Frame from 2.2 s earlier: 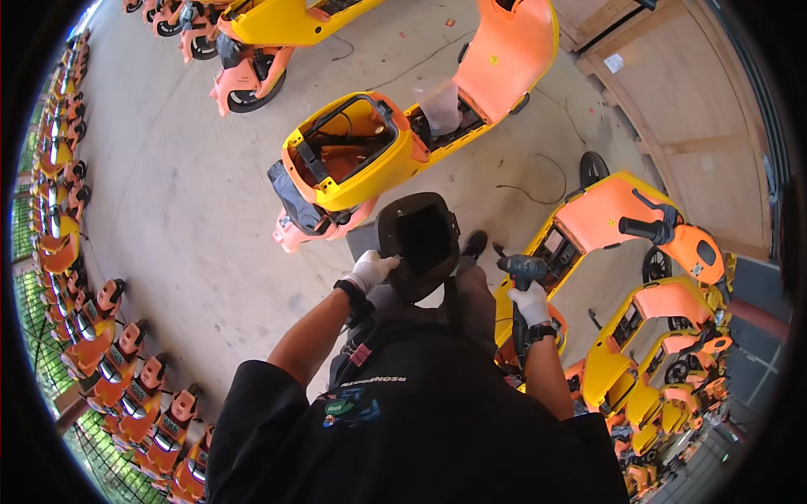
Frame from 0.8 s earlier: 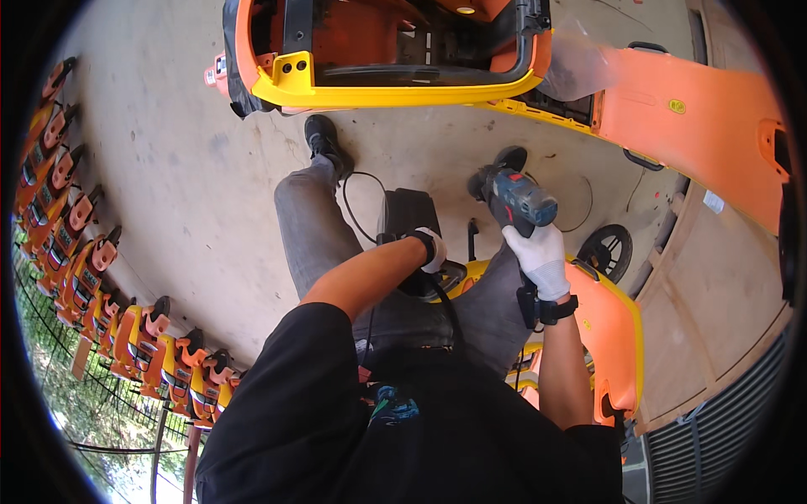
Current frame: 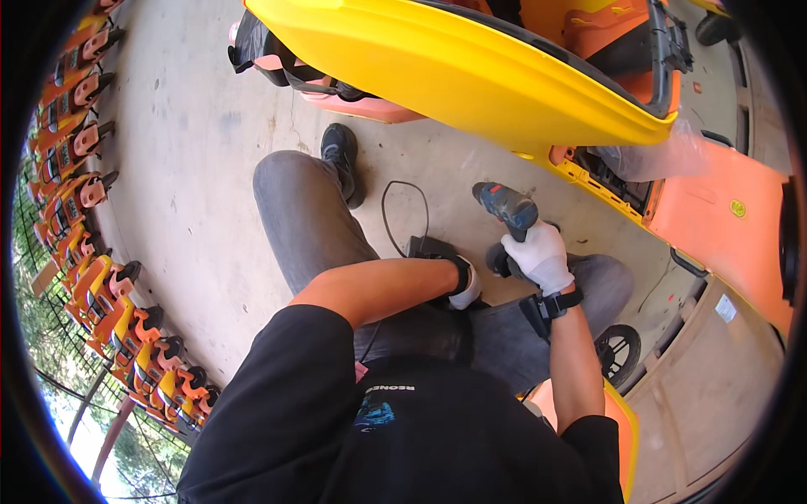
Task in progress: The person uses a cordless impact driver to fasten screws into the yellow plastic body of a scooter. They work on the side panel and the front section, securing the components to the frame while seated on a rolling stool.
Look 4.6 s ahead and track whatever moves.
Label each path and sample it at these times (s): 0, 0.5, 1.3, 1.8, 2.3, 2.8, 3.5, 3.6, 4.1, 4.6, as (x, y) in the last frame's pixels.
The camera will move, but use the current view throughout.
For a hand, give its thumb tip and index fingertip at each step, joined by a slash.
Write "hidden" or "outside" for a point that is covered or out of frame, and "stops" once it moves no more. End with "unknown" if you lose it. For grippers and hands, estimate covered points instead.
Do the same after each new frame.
blue cordless impact driver: (509, 209) (529, 202) (599, 261) (606, 262) (605, 278) (604, 287) (598, 284) (598, 285) (602, 283) (604, 283)
small dark screw: hidden hidden hidden (567, 176) (580, 189) (583, 199) stops
left hand: (453, 306)/(454, 297) (469, 215)/(478, 213) (523, 184)/(517, 189) (565, 181)/(564, 186) (580, 181)/(576, 186) (587, 188)/(575, 199) stops
right hand: (509, 236)/(517, 225) (522, 236)/(530, 221) (568, 279)/(574, 259) (576, 282)/(579, 252) (578, 288)/(585, 265) (578, 297)/(586, 274) (571, 293)/(580, 276) stops

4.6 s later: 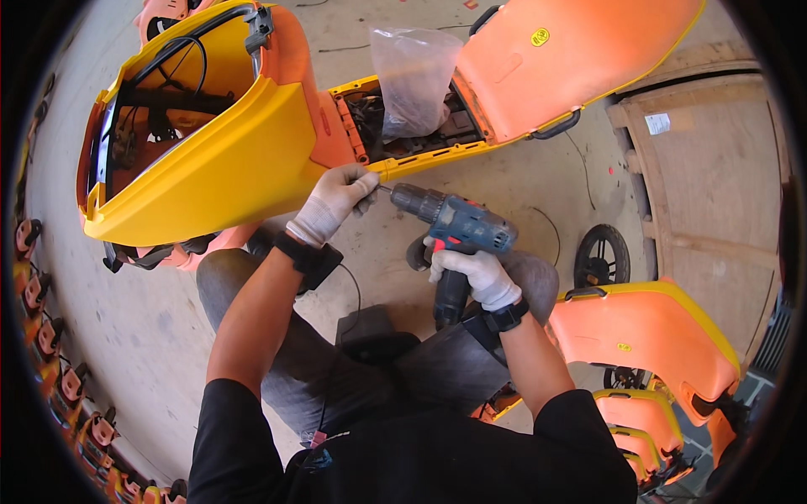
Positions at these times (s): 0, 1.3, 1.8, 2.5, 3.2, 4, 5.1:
blue cordless impact driver: (460, 223) (571, 149) (553, 161) (544, 157) (530, 122) (523, 114) (530, 106)
small dark screw: (378, 186) (495, 95) hidden hidden hidden hidden hidden
left hand: (376, 174)/(374, 190) (372, 189)/(382, 182) (373, 186)/(377, 192) (377, 186)/(378, 195) (378, 185)/(378, 195) (381, 185)/(384, 194) (384, 193)/(390, 198)
right hand: (441, 258)/(432, 243) (554, 177)/(544, 160) (542, 182)/(538, 178) (535, 177)/(533, 175) (534, 148)/(538, 148) (537, 141)/(543, 141) (539, 132)/(526, 112)

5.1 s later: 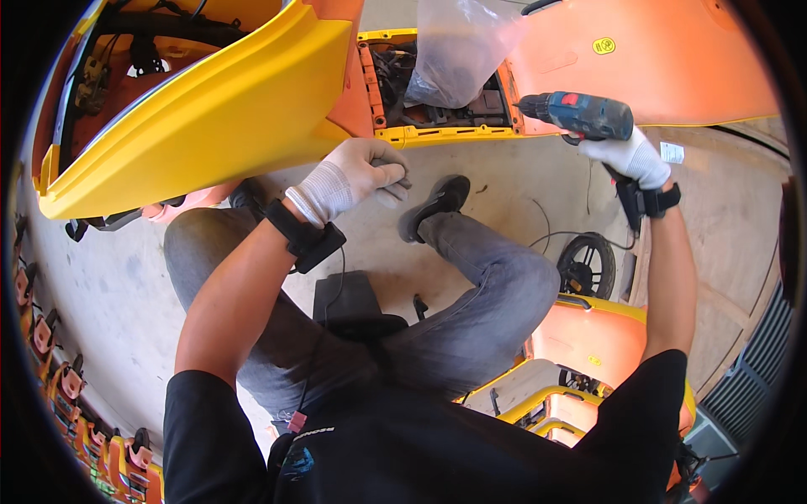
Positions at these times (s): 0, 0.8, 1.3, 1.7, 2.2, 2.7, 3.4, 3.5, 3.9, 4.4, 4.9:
blue cordless impact driver: (580, 116) (541, 226) (532, 220) (529, 232) (519, 225) (512, 206) (520, 188) (515, 174) (499, 142) (505, 155) (507, 168)
small dark screw: hidden (414, 172) (420, 176) (423, 183) (423, 187) (419, 171) (415, 158) (418, 148) (416, 128) (416, 140) (413, 154)
left hand: (404, 169)/(408, 176) (409, 164)/(410, 177) (416, 163)/(411, 186) (421, 168)/(411, 195) (423, 173)/(412, 196) (413, 160)/(416, 176) (399, 163)/(412, 171) (398, 179)/(410, 175) (391, 187)/(406, 181) (395, 158)/(401, 166) (400, 159)/(411, 157)
right hand: (583, 145)/(574, 120) (528, 264)/(530, 235) (519, 262)/(523, 232) (521, 261)/(518, 228) (520, 260)/(518, 231) (513, 243)/(510, 218) (514, 223)/(508, 192) (512, 208)/(506, 178) (495, 177)/(495, 156) (501, 190)/(496, 165) (504, 204)/(501, 183)

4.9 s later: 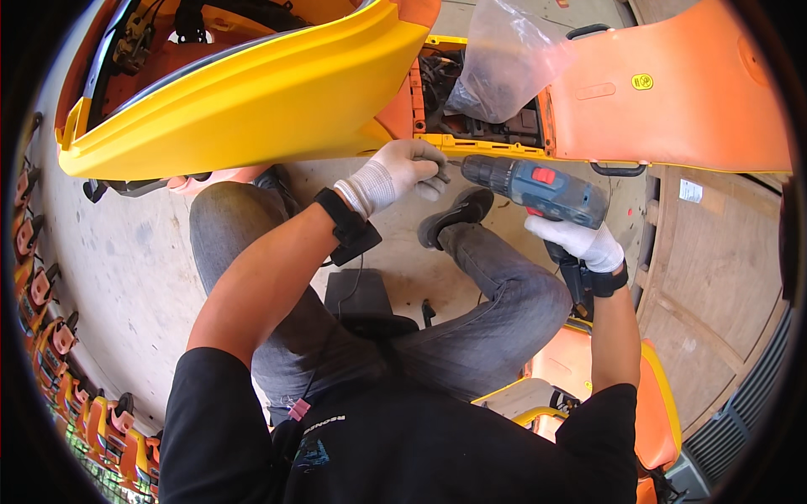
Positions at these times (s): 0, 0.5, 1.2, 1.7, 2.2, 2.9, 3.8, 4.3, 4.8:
blue cordless impact driver: (540, 189) (539, 194) (530, 210) (499, 236) (502, 229) (535, 217) (537, 218) (527, 229) (536, 192)
left hand: (436, 166)/(446, 165) (435, 166)/(451, 156) (435, 171)/(454, 169) (432, 182)/(439, 180) (430, 180)/(439, 182) (441, 172)/(456, 166) (445, 151)/(442, 171) (448, 155)/(441, 177) (453, 151)/(460, 157)
right hand: (532, 223)/(531, 202) (534, 230)/(532, 203) (530, 247)/(534, 212) (516, 255)/(514, 217) (520, 252)/(516, 216) (534, 250)/(537, 213) (533, 253)/(536, 221) (530, 251)/(528, 222) (535, 225)/(540, 203)

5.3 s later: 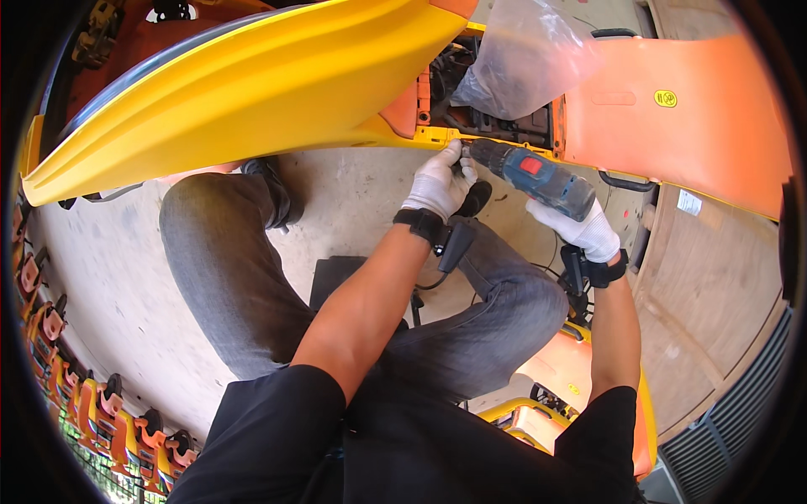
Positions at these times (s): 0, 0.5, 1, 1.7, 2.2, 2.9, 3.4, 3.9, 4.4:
blue cordless impact driver: (536, 176) (530, 157) (527, 134) (517, 120) (506, 121) (509, 156) (553, 157) (517, 189) (514, 225)
small dark screw: (463, 147) (457, 138) (453, 132) hidden hidden hidden hidden hidden hidden
left hand: (452, 140)/(459, 141) (452, 139)/(456, 138) (457, 156)/(464, 153) (449, 256)/(440, 248) (451, 260)/(446, 259) (450, 246)/(451, 245) (422, 185)/(430, 186) (409, 165)/(413, 163) (405, 244)/(403, 240)
right hand: (533, 211)/(540, 187) (530, 191)/(530, 162) (534, 172)/(532, 160) (529, 158)/(537, 162) (528, 151)/(521, 131) (538, 139)/(526, 130) (545, 198)/(548, 161) (503, 229)/(508, 201) (508, 257)/(512, 229)

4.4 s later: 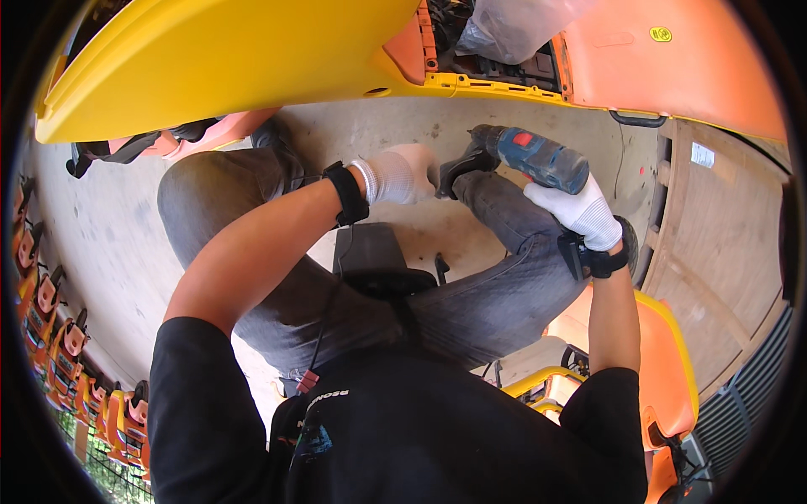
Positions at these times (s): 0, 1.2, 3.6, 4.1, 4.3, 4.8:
blue cordless impact driver: (535, 156) (488, 132) (443, 173) stops
left hand: (426, 190)/(424, 187) (397, 247)/(400, 242) (408, 251)/(411, 247) stops
right hand: (533, 189)/(533, 162) (490, 157)/(492, 153) (464, 168)/(462, 163) (471, 168)/(468, 163) stops

